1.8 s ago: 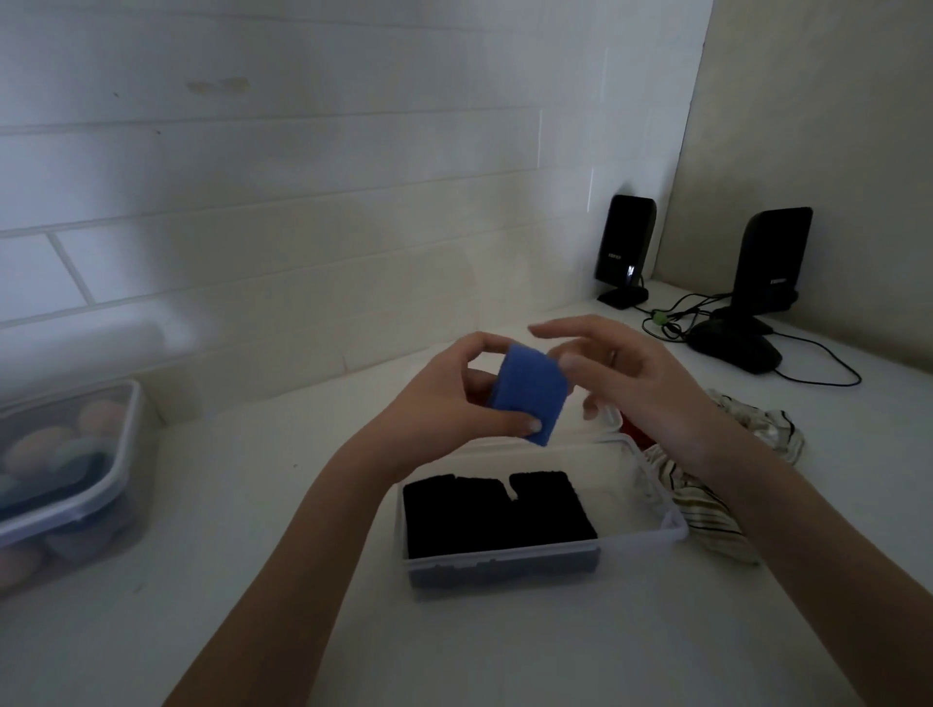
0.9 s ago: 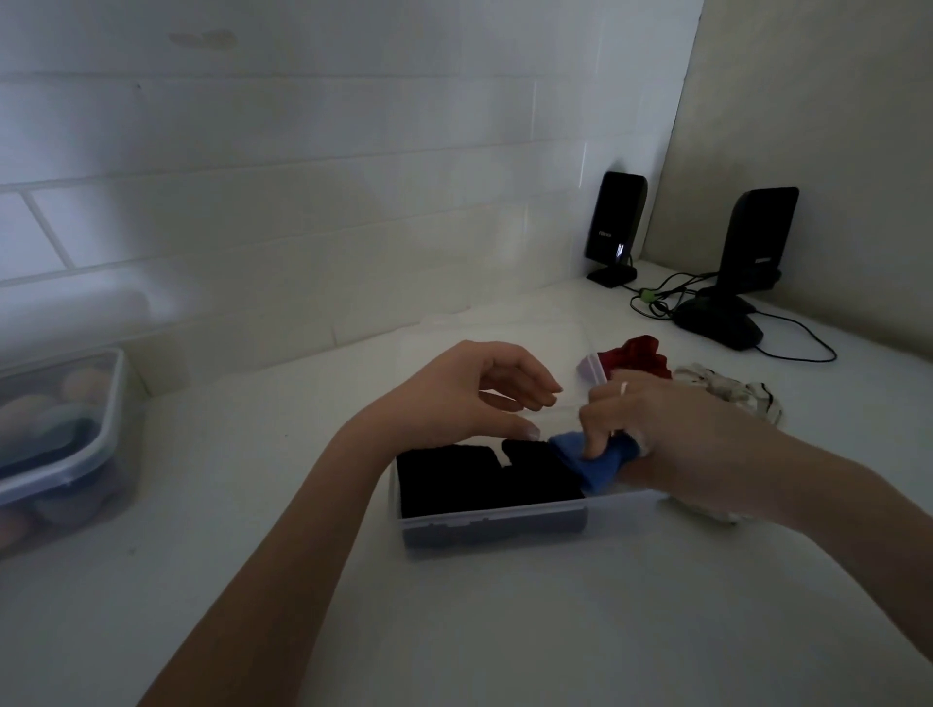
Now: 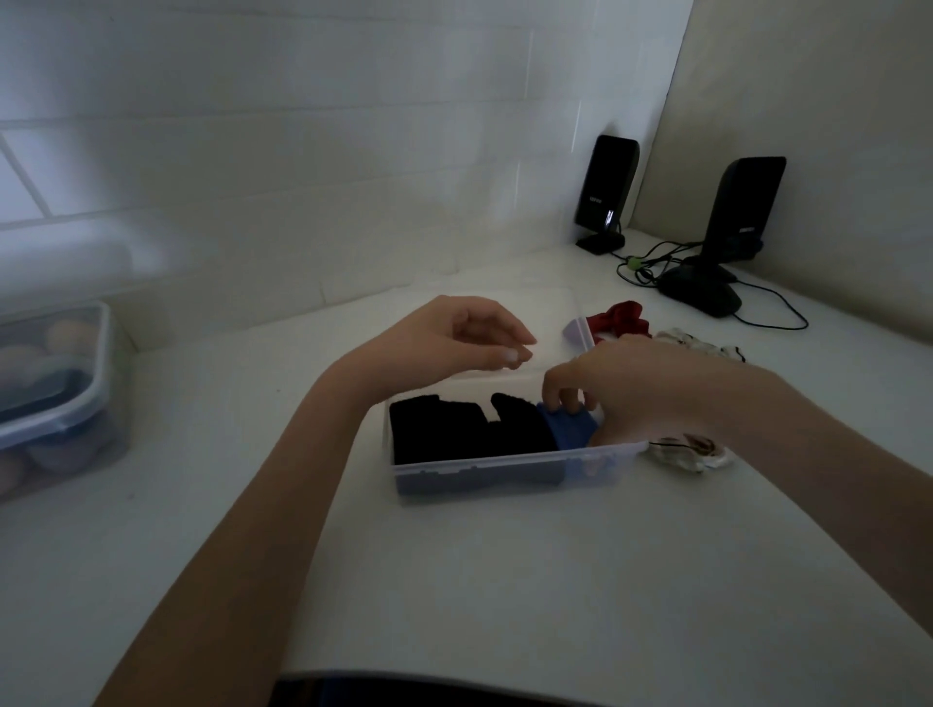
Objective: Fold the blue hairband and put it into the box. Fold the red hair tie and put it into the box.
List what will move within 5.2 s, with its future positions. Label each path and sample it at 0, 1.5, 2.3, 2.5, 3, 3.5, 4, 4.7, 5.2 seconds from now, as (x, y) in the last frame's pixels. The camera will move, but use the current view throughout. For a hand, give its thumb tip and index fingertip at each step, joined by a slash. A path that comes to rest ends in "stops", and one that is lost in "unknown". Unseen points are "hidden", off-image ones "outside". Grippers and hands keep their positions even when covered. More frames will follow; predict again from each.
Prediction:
blue fabric hairband: (573, 433) (596, 447) stops
red scrunchie hair tie: (618, 322) (618, 322) (536, 334) (528, 302) (533, 294) (516, 335) (452, 424) (444, 440) (451, 433)
left hand: (517, 357)/(530, 343) (469, 310)/(487, 309) (544, 344)/(546, 296) (492, 291)/(504, 295) (534, 330)/(546, 277) (513, 375)/(530, 317) (434, 430)/(460, 393) (437, 388)/(438, 391) (447, 428)/(428, 424)
right hand: (573, 463)/(543, 415) (612, 303)/(615, 301) (570, 288)/(552, 285) (572, 285)/(552, 267) (524, 334)/(537, 300) (529, 326)/(531, 314) (453, 426)/(445, 396) (458, 432)/(452, 413) (436, 455)/(449, 418)

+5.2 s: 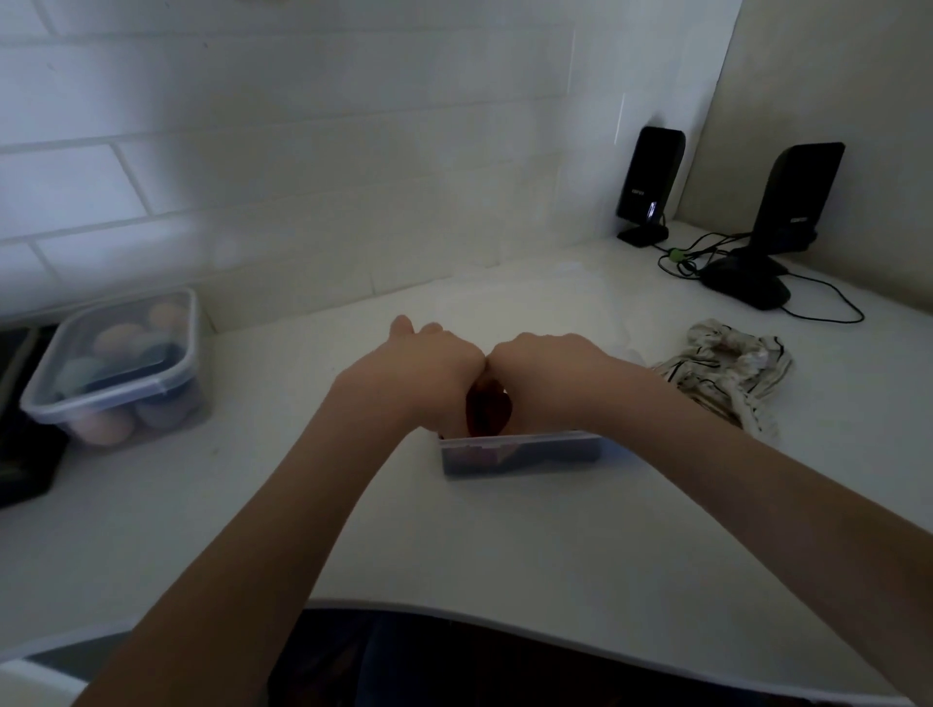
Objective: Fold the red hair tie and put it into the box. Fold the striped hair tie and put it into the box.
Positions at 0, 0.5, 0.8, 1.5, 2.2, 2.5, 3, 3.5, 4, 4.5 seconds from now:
red scrunchie hair tie: (487, 407) (486, 410) (505, 417) stops
striped cream hair tie: (726, 373) (726, 373) (726, 373) (687, 350) (600, 331) (615, 336) (610, 346) (602, 336) (616, 338) (591, 352)
left hand: (484, 405)/(466, 400) (469, 418)/(466, 397) (448, 382)/(465, 355) (622, 362)/(610, 272) (513, 230)/(545, 193) (591, 334)/(583, 213) (634, 334)/(638, 250) (582, 300)/(574, 226) (633, 331)/(615, 296) (569, 369)/(578, 326)
right hand: (473, 427)/(485, 395) (484, 435)/(478, 390) (585, 363)/(578, 317) (681, 293)/(681, 332) (624, 315)/(653, 360) (604, 369)/(591, 318) (606, 311)/(575, 293) (629, 268)/(619, 303) (650, 279)/(652, 253) (648, 344)/(655, 308)

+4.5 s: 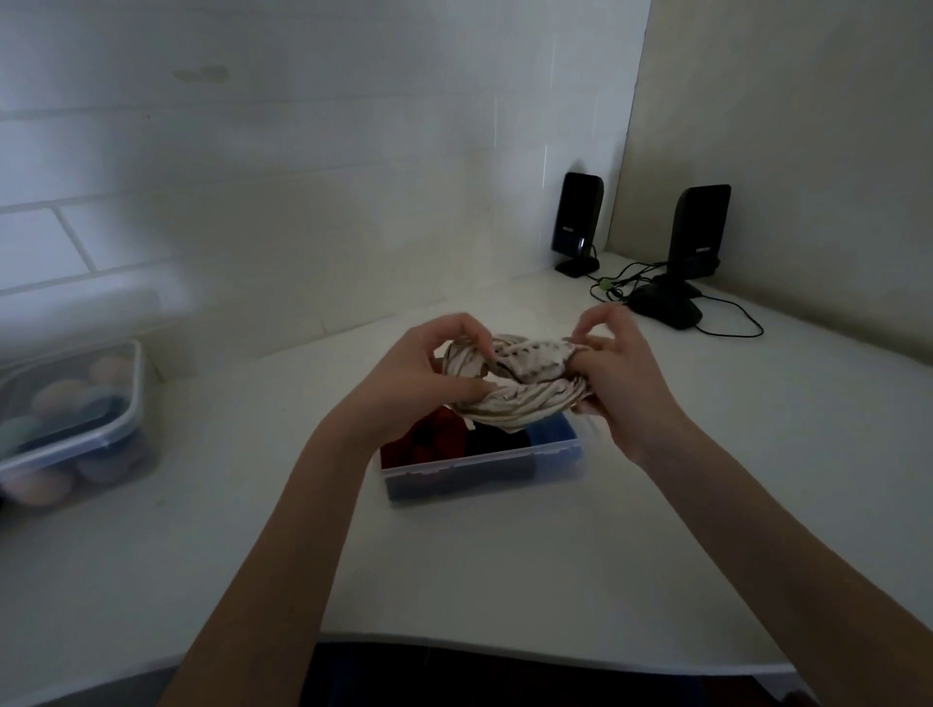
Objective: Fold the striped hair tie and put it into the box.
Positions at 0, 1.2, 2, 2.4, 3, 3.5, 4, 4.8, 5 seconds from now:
striped cream hair tie: (516, 379) (527, 422) (526, 424) (522, 426) (527, 431) (527, 426) (526, 428) (512, 415) (512, 415)
left hand: (497, 395)/(498, 357) (497, 439)/(513, 406) (503, 409)/(522, 393) (509, 434)/(495, 412) (508, 425)/(487, 412) (490, 427)/(486, 417) (492, 431)/(486, 416) (394, 330)/(381, 330) (393, 368)/(390, 399)
right hand: (567, 368)/(568, 336) (564, 421)/(531, 395) (549, 398)/(542, 403) (544, 432)/(535, 411) (562, 419)/(554, 400) (561, 430)/(537, 386) (579, 425)/(565, 410) (555, 357)/(564, 356) (537, 375)/(534, 368)

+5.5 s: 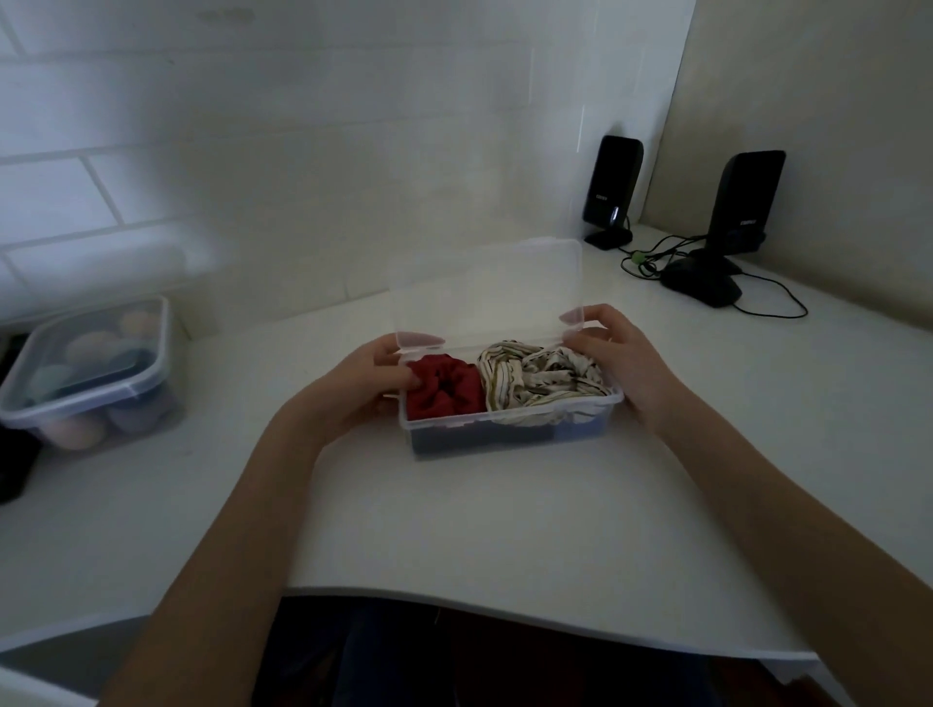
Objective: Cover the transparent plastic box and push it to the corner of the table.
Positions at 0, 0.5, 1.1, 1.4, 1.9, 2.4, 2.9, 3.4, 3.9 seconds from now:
transparent plastic box with hinged lid: (507, 398) (503, 382) (509, 385) (506, 382) (496, 376) (467, 351) (349, 327) (249, 313) (243, 309)
left hand: (426, 388)/(447, 347) (387, 313)/(423, 310) (443, 381)/(439, 346) (433, 362)/(452, 340) (464, 399)/(448, 334) (446, 380)/(443, 340) (358, 383)/(318, 331) (282, 349)/(221, 306) (286, 346)/(224, 297)
right hand: (564, 338)/(560, 321) (620, 296)/(582, 300) (565, 346)/(550, 317) (580, 324)/(563, 320) (538, 407)/(533, 348) (523, 357)/(503, 342) (392, 350)/(389, 326) (309, 335)/(298, 309) (295, 328)/(295, 304)

